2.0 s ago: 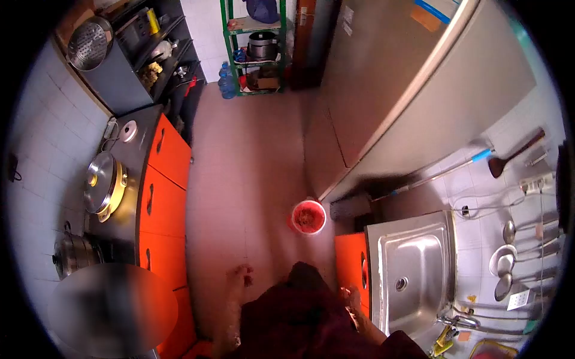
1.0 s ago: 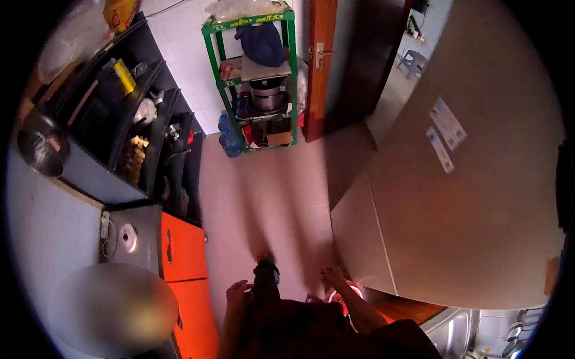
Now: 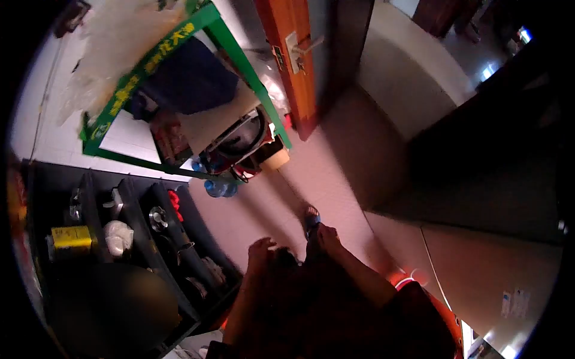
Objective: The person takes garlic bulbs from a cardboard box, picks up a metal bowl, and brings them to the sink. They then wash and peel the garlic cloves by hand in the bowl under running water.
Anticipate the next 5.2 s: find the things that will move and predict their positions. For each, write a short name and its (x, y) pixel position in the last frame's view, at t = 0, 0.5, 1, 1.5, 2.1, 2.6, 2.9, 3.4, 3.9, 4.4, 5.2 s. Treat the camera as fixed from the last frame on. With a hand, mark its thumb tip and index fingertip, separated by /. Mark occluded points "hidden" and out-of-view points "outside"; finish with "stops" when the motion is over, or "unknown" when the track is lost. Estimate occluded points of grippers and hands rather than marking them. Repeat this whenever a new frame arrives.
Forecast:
cardboard box of garlic: (272, 157) (272, 157) (272, 157) (271, 155) (271, 183) (309, 192) (333, 209) (337, 243) (350, 258) (347, 261) (347, 253)
left hand: (269, 243)/(271, 239) (278, 196)/(280, 201) (273, 169)/(276, 172) (272, 154)/(276, 154) (264, 201)/(264, 202) (277, 197)/(275, 195) (287, 203)/(286, 201) (290, 222)/(292, 222) (307, 243)/(305, 239) (308, 249)/(305, 241) (303, 239)/(302, 230)
right hand: (319, 231)/(320, 235) (313, 238)/(312, 246) (299, 247)/(301, 253) (305, 242)/(306, 248) (305, 244)/(307, 248) (342, 223)/(342, 225) (359, 229)/(367, 223) (349, 263)/(355, 267) (380, 310)/(374, 302) (353, 268)/(361, 264) (354, 293)/(356, 292)

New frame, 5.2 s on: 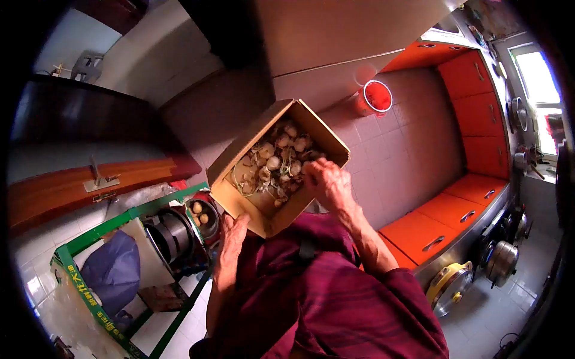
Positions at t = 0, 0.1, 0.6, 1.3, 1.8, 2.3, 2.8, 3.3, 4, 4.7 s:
cardboard box of garlic: (278, 168) (278, 169) (280, 171) (276, 172) (271, 169) (271, 171) (271, 172) (273, 171) (265, 166) (264, 166)
handful of garlic bulbs: hidden hidden hidden hidden (306, 165) (301, 164) (298, 162) (295, 161) (290, 172) (294, 179)
garlic bulb with long stem: hidden hidden hidden hidden hidden hidden hidden hidden (273, 154) (276, 166)
left hand: (243, 215)/(240, 212) (244, 215)/(241, 210) (242, 220)/(240, 214) (242, 225)/(241, 220) (243, 227)/(243, 219) (241, 221)/(239, 220) (247, 225)/(239, 220) (250, 228)/(243, 223) (239, 225)/(241, 215) (240, 224)/(241, 219)
right hand: (309, 176)/(309, 173) (320, 159)/(321, 157) (306, 174)/(305, 168) (303, 169)/(309, 154) (317, 142)/(300, 141) (295, 168)/(296, 163) (297, 164)/(299, 162) (291, 169)/(289, 156) (287, 152)/(270, 150) (286, 159)/(273, 157)

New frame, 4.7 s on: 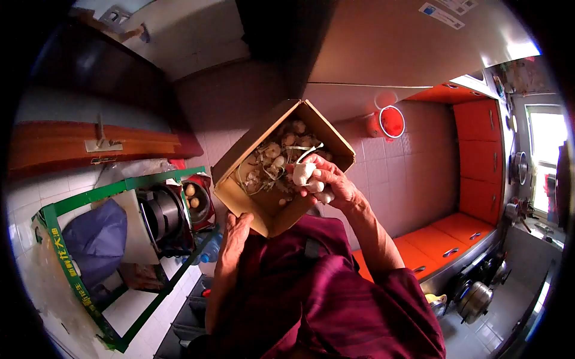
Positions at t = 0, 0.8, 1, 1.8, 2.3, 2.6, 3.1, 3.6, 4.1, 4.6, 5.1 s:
cardboard box of garlic: (281, 168) (276, 174) (272, 173) (225, 201) (229, 185) (244, 174) (269, 178) (272, 179) (264, 177) stops
handful of garlic bulbs: (320, 190) (300, 214) (299, 214) (268, 213) (253, 218) hidden hidden hidden (283, 194) (285, 189) (286, 184)
garlic bulb with long stem: (303, 172) (282, 192) (282, 191) (256, 189) (238, 197) (244, 206) (268, 195) stops
left hand: (245, 220)/(247, 214) (246, 220)/(244, 214) (246, 220)/(243, 212) (230, 238)/(231, 230) (229, 230)/(227, 220) (233, 222)/(232, 216) (243, 228)/(241, 222) (242, 230)/(242, 229) (244, 227)/(242, 224) (239, 226)/(240, 225) (239, 234)/(238, 230)
right hand: (317, 169)/(303, 164) (291, 189)/(278, 185) (292, 188)/(279, 185) (262, 178)/(245, 193) (244, 192)/(233, 193) (242, 209)/(241, 197) (266, 164)/(268, 162) (258, 168)/(264, 155) (271, 171)/(261, 178) (258, 191)/(257, 177) (274, 148)/(281, 146)

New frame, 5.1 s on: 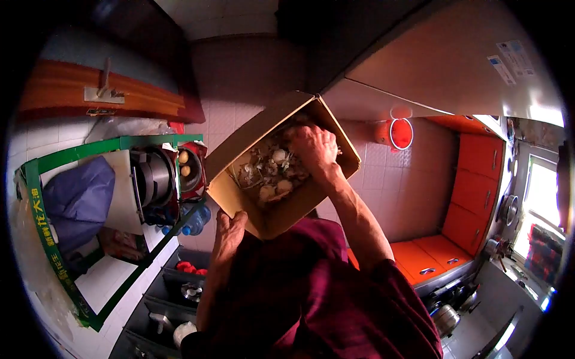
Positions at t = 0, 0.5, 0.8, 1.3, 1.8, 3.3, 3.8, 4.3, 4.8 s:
cardboard box of garlic: (281, 166) (278, 163) (281, 162) (279, 163) (275, 164) (277, 167) (273, 165) (270, 168) (276, 168)
handful of garlic bulbs: (309, 179) (311, 174) (309, 177) (313, 182) (313, 186) (307, 198) (314, 200) hidden hidden
small garlic bulb: hidden (293, 141) (293, 149) (295, 155) (303, 162) (289, 173) (295, 175) hidden hidden
left hand: (240, 220)/(240, 215) (237, 220)/(238, 214) (242, 208)/(239, 203) (241, 211)/(239, 208) (239, 211)/(238, 212) (238, 221)/(239, 217) (240, 212)/(239, 208) stops
right hand: (297, 137)/(304, 135) (295, 137)/(291, 146) (309, 138)/(289, 143) (310, 148)/(289, 144) (316, 157)/(294, 153) (301, 172)/(287, 156) (309, 165)/(290, 163) (311, 153)/(306, 149) (302, 170)/(298, 161)

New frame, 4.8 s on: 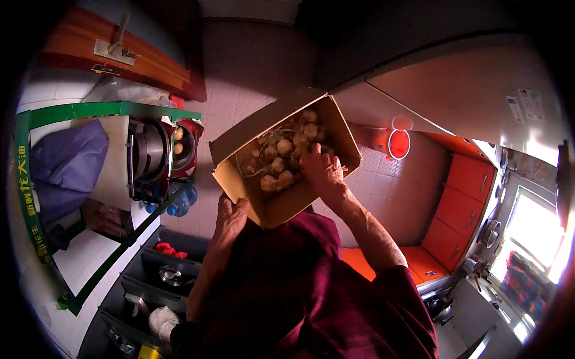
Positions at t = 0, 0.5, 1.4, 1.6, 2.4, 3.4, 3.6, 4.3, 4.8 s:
cardboard box of garlic: (285, 158) (283, 160) (276, 154) (280, 152) (284, 154) (266, 159) (253, 159) (242, 157) (209, 157)
handful of garlic bulbs: hidden hidden (333, 172) (329, 174) (315, 182) (307, 200) (295, 198) (291, 200) (287, 189)
garlic bulb with long stem: (285, 179) (285, 179) (285, 179) (286, 176) (291, 162) (298, 175) (280, 175) (273, 183) (276, 177)
left hand: (243, 201)/(243, 195) (241, 201)/(241, 196) (237, 199)/(236, 195) (240, 198)/(242, 191) (241, 198)/(243, 194) (237, 204)/(233, 198) (232, 206)/(231, 197) (227, 203)/(227, 196) (217, 182)/(224, 178)
right hand: (310, 165)/(308, 154) (308, 168)/(310, 152) (322, 161)/(317, 154) (294, 181)/(291, 175) (293, 169)/(287, 155) (305, 174)/(293, 164) (289, 172)/(279, 164) (281, 184)/(273, 173) (284, 176)/(278, 172)

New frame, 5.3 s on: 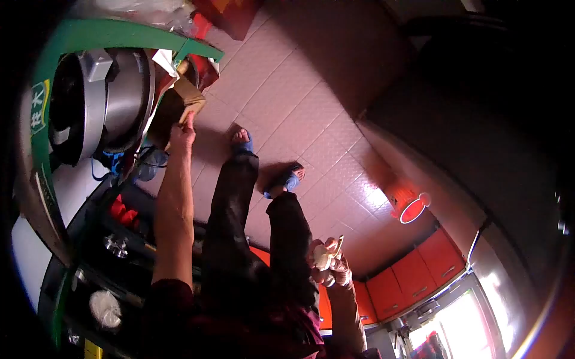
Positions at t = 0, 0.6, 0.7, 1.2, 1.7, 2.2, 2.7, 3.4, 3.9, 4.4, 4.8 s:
handful of garlic bulbs: (324, 276) (333, 292) (345, 314) (369, 344) (362, 357) (389, 346) (417, 335) (465, 297) (480, 271) (478, 242) (479, 229)
garlic bulb with long stem: (324, 255) (331, 266) (348, 290) (392, 338) (389, 353) (408, 344) (431, 332) (475, 293) (493, 272) (495, 257) (494, 252)
left hand: (175, 118)/(180, 112) (248, 155)/(256, 151) (301, 218)/(313, 209) (391, 347)/(400, 328) outside/(392, 346) (403, 348)/(407, 342) (428, 334)/(429, 330) (476, 292)/(474, 290) (494, 271)/(493, 268) (496, 256)/(495, 253) (494, 251)/(494, 248)
right hand: (335, 263)/(327, 248) (345, 274)/(335, 252) (361, 297)/(350, 273) (391, 334)/(390, 325) (386, 349)/(389, 340) (404, 342)/(406, 335) (427, 331)/(430, 326) (472, 291)/(474, 289) (485, 267)/(485, 265) (483, 239)/(482, 236) (481, 229)/(480, 225)

